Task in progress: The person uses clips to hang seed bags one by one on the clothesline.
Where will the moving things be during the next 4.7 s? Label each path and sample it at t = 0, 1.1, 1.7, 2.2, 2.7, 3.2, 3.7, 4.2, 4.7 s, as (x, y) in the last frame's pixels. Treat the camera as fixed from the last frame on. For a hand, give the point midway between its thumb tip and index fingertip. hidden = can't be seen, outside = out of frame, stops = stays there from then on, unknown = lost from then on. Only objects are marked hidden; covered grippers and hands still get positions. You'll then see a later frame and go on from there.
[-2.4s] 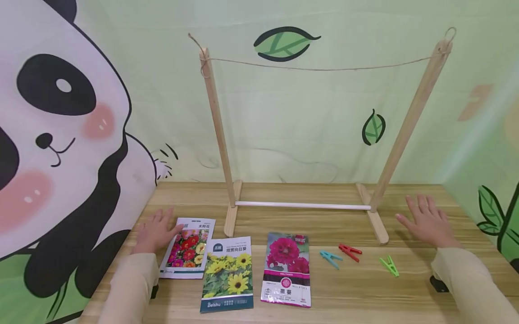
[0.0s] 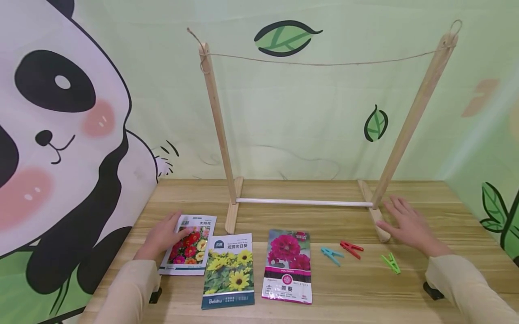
right hand: (368, 208) (350, 209) (344, 213) (339, 217) (335, 222) (332, 228) (330, 235) (326, 243) (325, 248)

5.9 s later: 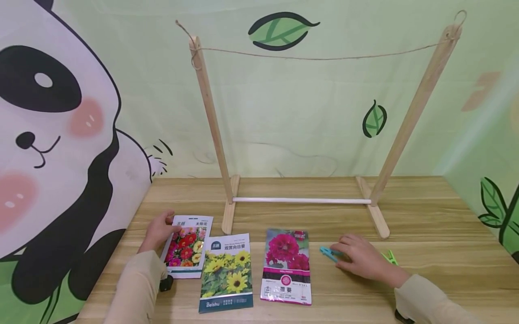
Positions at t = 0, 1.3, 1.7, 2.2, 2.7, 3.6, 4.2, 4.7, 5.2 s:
light blue clothespin: (329, 253) (329, 252) (328, 250) (327, 249) (328, 246) (327, 241) (326, 238) stops
left hand: (181, 215) (179, 215) (178, 214) (178, 213) (177, 211) (174, 206) (172, 203) stops
right hand: (323, 249) (325, 244) (324, 242) (322, 240) (321, 235) (320, 231) (319, 229) stops

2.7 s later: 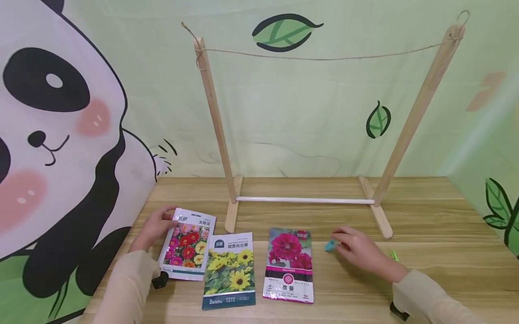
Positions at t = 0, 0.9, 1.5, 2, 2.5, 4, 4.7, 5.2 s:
white seed packet with multicolored flowers: (187, 244) (184, 242) (183, 240) (184, 237) (186, 235) (195, 226) (201, 223) (205, 220)
light blue clothespin: (331, 246) (330, 241) (328, 237) (327, 236) (327, 234) (323, 223) (321, 218) (320, 213)
left hand: (181, 209) (178, 205) (176, 202) (176, 201) (176, 201) (182, 194) (187, 192) (189, 190)
right hand: (324, 235) (323, 231) (321, 228) (320, 229) (319, 226) (314, 216) (312, 212) (312, 207)

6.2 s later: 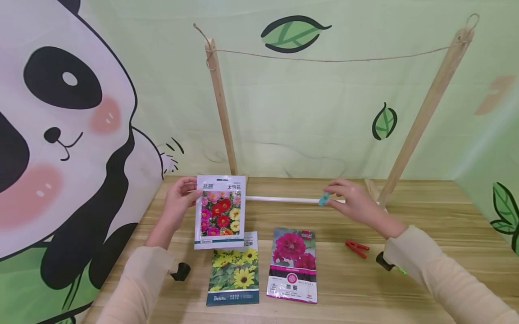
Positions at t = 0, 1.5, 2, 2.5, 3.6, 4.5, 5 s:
white seed packet with multicolored flowers: (221, 212) (237, 200) (238, 196) (240, 191) (244, 180) (246, 170) (247, 164)
light blue clothespin: (324, 199) (323, 179) (320, 172) (320, 166) (312, 151) (308, 140) (307, 133)
left hand: (203, 184) (215, 173) (217, 169) (218, 164) (221, 154) (221, 146) (223, 141)
right hand: (316, 194) (316, 176) (313, 169) (312, 164) (305, 150) (301, 139) (301, 133)

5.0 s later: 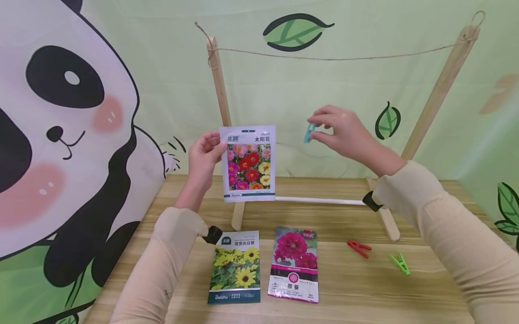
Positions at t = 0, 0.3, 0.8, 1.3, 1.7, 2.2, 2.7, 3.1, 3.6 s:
white seed packet with multicolored flowers: (249, 164) (250, 161) (252, 154) (255, 148) (257, 144) (259, 141) (261, 133) (262, 129) (263, 123)
light blue clothespin: (309, 132) (309, 130) (309, 122) (307, 114) (303, 108) (300, 102) (297, 95) (296, 92) (296, 87)
left hand: (224, 140) (225, 137) (227, 130) (229, 125) (230, 120) (231, 118) (233, 109) (233, 105) (234, 100)
right hand: (303, 133) (302, 130) (301, 122) (299, 113) (295, 109) (292, 103) (289, 96) (288, 93) (288, 88)

